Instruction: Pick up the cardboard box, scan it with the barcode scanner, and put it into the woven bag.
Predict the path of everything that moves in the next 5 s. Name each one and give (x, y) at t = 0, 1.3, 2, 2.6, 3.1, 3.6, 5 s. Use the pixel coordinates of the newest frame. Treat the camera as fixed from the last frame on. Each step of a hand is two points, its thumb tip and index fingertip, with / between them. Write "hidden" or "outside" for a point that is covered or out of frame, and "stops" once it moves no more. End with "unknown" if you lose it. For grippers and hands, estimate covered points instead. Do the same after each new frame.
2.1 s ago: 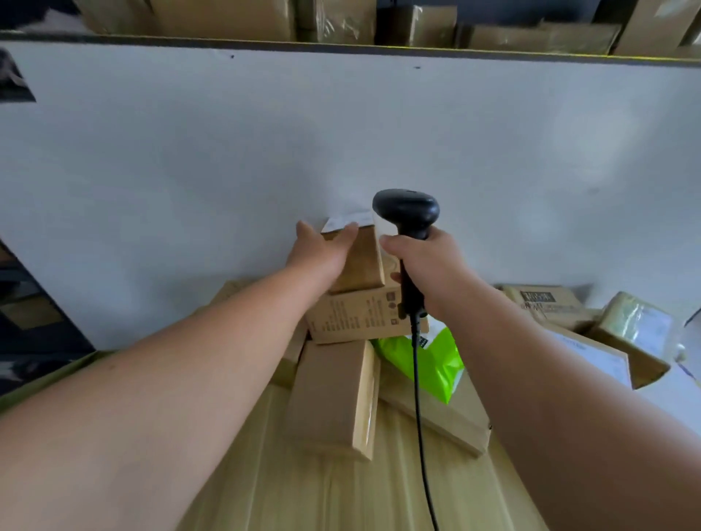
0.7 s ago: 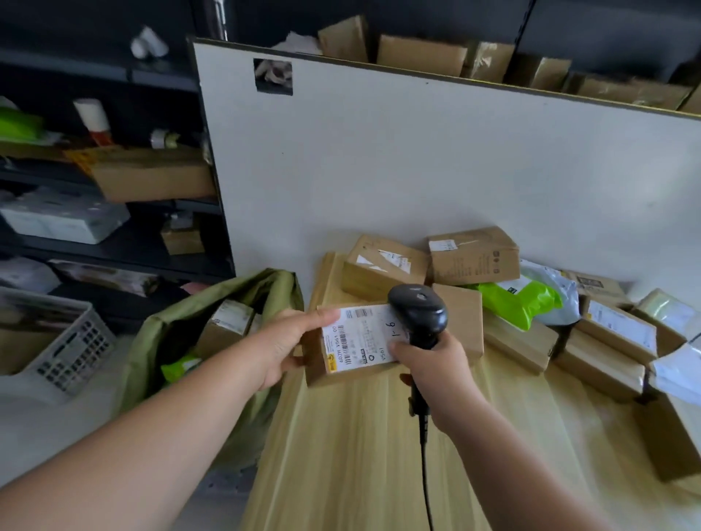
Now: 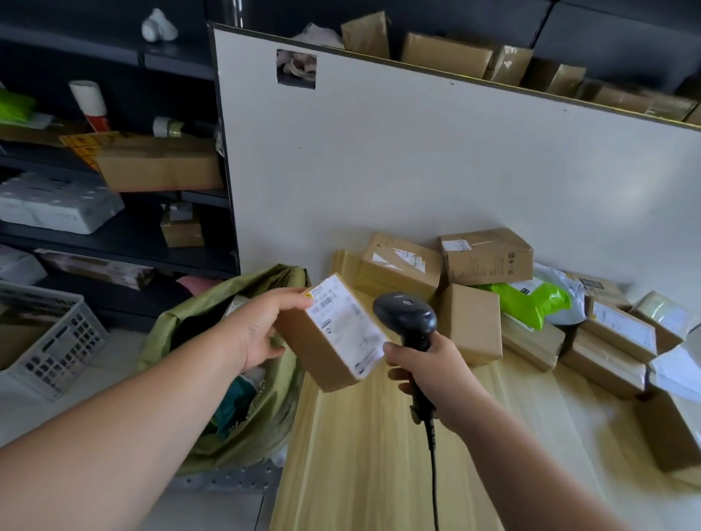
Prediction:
black barcode scanner: (413, 339) (382, 335) (373, 329) (328, 327) (298, 340) (325, 355) (519, 359)
small cardboard box with white label: (331, 332) (306, 339) (285, 337) (224, 328) (242, 352) (250, 361) (250, 361)
left hand: (314, 308)/(317, 295) (298, 321)/(288, 291) (279, 316)/(268, 294) (227, 291)/(222, 279) (248, 358)/(232, 325) (247, 378)/(254, 335) (500, 351)/(438, 323)
right hand: (383, 345)/(391, 339) (353, 344)/(368, 355) (342, 338)/(354, 344) (298, 332)/(307, 340) (273, 344)/(283, 352) (301, 359)/(311, 367) (506, 349)/(497, 350)

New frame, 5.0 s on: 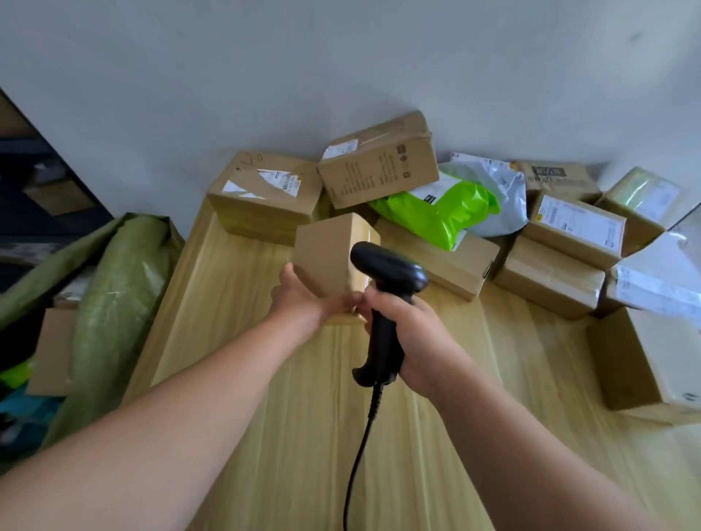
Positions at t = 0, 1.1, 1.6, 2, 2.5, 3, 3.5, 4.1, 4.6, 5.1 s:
black barcode scanner: (388, 301) (253, 445) (262, 458) (304, 482) (339, 500) (329, 515) outside outside outside outside
cardboard box with red-circled label: (332, 257) (207, 437) (214, 445) (236, 438) (268, 472) (273, 451) (8, 428) outside outside outside
left hand: (365, 294)/(302, 263) outside/(177, 427) (156, 427)/(162, 383) (176, 474)/(156, 436) (212, 475)/(197, 438) (223, 524)/(214, 485) outside outside outside outside
right hand: (363, 292)/(362, 293) (221, 430)/(235, 430) (228, 451)/(247, 441) (270, 481)/(282, 475) (304, 496)/(316, 499) (284, 523)/(296, 510) outside outside outside outside

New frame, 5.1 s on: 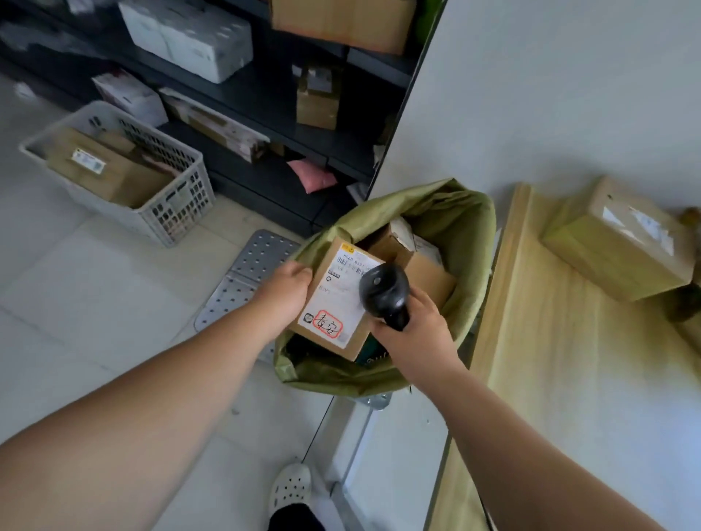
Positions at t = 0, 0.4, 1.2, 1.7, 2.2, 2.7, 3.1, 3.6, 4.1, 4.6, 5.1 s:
black barcode scanner: (387, 298) (385, 298) (457, 277) (533, 303) outside outside outside outside outside outside outside
cardboard box with red-circled label: (340, 298) (338, 302) (356, 281) stops
yellow-taped cardboard box with fragile sticker: (620, 239) (620, 239) (620, 239) (620, 239) (620, 239) (616, 236) (597, 249) (597, 337) (602, 370) (603, 444) (592, 434)
green woven bag: (383, 290) (387, 290) (379, 284) (382, 284) (340, 256) stops
left hand: (310, 265)/(318, 270) (288, 299)/(285, 311) (295, 212)/(292, 239) (391, 249)/(368, 224) (638, 256)/(601, 214) (653, 213)/(613, 189) (615, 218)/(559, 209) (565, 367)/(546, 322) (620, 384)/(586, 302) (631, 444)/(609, 387) (612, 427)/(555, 382)
right hand: (367, 317)/(381, 293) (366, 315)/(380, 312) (427, 289)/(444, 280) (498, 311)/(510, 308) outside outside outside outside outside outside outside

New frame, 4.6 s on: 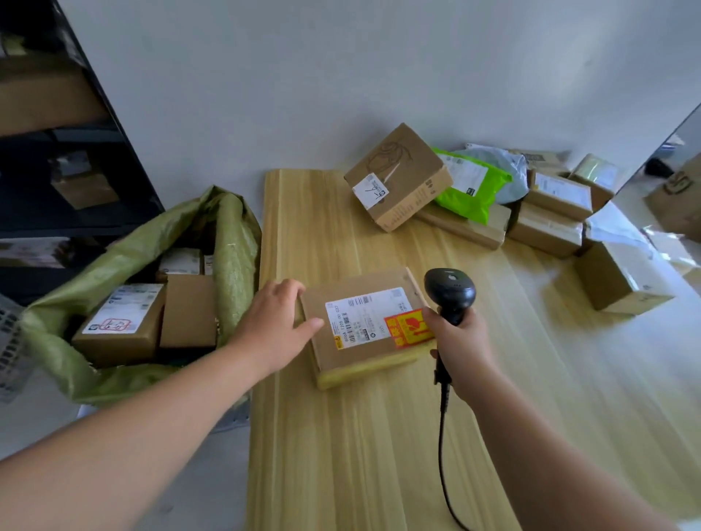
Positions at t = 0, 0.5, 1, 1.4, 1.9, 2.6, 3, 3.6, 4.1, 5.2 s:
black barcode scanner: (450, 307) (446, 328) (437, 289) (440, 302) (425, 271) (422, 257) (417, 250) (404, 269) (222, 243) (153, 281)
yellow-taped cardboard box with fragile sticker: (365, 325) (365, 323) (357, 323) (358, 313) (367, 323) (369, 321) (370, 318) (348, 287) (172, 266) (169, 289)
green woven bag: (148, 301) (148, 301) (148, 301) (148, 301) (148, 301) (148, 301) (148, 301) (148, 301) (148, 301) (192, 315)
left hand: (322, 315)/(304, 286) (331, 311)/(295, 304) (343, 316)/(297, 333) (343, 304)/(303, 281) (354, 325)/(319, 300) (343, 319)/(290, 285) (349, 318)/(335, 311) (347, 285)/(317, 281) (143, 248)/(122, 238) (57, 254)/(62, 266)
right hand: (423, 305)/(431, 305) (423, 331)/(431, 326) (421, 298)/(427, 288) (427, 313)/(432, 302) (402, 283)/(420, 294) (391, 269)/(419, 279) (390, 264)/(398, 268) (380, 272)/(381, 275) (193, 246)/(194, 244) (138, 301)/(158, 274)

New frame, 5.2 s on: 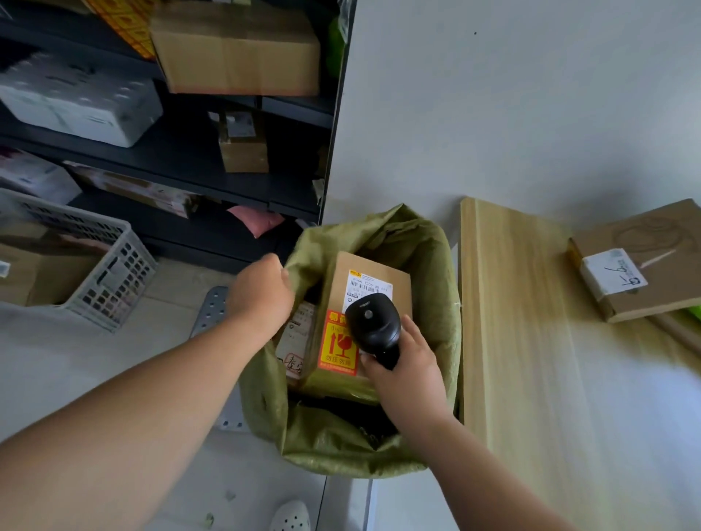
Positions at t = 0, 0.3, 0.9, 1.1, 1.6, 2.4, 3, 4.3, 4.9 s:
black barcode scanner: (376, 328) (376, 284) (383, 290) (349, 276) (430, 284) outside outside outside outside
yellow-taped cardboard box with fragile sticker: (359, 323) (350, 289) (336, 266) stops
printed cardboard box with fragile sticker: (644, 261) (644, 261) (644, 261) (644, 261) (644, 261) (644, 261) (637, 272) outside (700, 494)
green woven bag: (353, 345) (357, 337) (351, 331) (351, 333) (345, 330) (305, 285) stops
left hand: (280, 263)/(278, 277) (278, 219)/(281, 232) (294, 231)/(294, 248) (283, 229)/(283, 245) (334, 240)/(312, 214) (654, 295)/(598, 281) (646, 290)/(614, 282) outside outside
right hand: (360, 352)/(376, 317) (357, 301)/(371, 282) (358, 310)/(371, 302) (329, 289)/(339, 276) (406, 298)/(415, 288) outside outside outside outside

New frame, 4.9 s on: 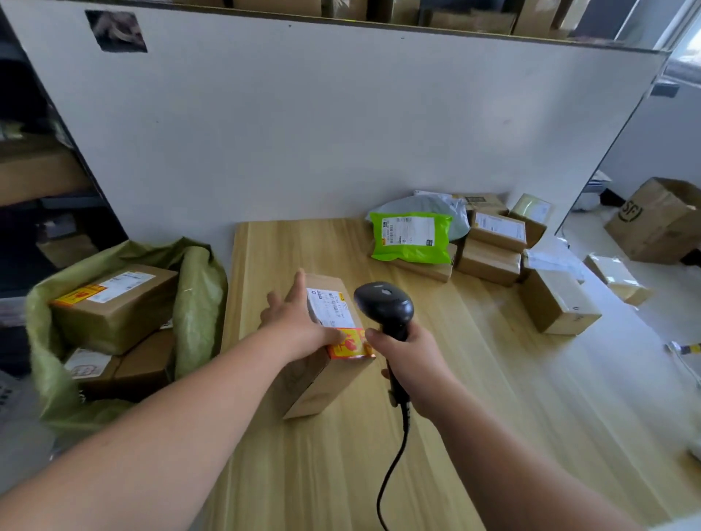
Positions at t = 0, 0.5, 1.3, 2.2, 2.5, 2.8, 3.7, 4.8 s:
black barcode scanner: (389, 323) (369, 325) (385, 268) (350, 261) (351, 258) (350, 258) (160, 280) (110, 314)
printed cardboard box with fragile sticker: (325, 345) (310, 356) (309, 276) (255, 267) (250, 266) (252, 266) (92, 299) (117, 336)
green woven bag: (126, 334) (126, 334) (126, 334) (126, 334) (126, 334) (126, 334) (126, 334) (184, 348)
left hand: (346, 337)/(297, 266) (308, 307)/(272, 301) (293, 310)/(263, 259) (238, 302)/(205, 259) (234, 301)/(198, 257) (235, 302)/(198, 256) (72, 311)/(5, 313) (29, 370)/(26, 390)
right hand: (366, 327)/(374, 321) (350, 339)/(359, 326) (366, 272)/(374, 275) (318, 263)/(339, 282) (318, 255)/(333, 278) (314, 255)/(335, 279) (131, 292)/(146, 291) (90, 336)/(114, 306)

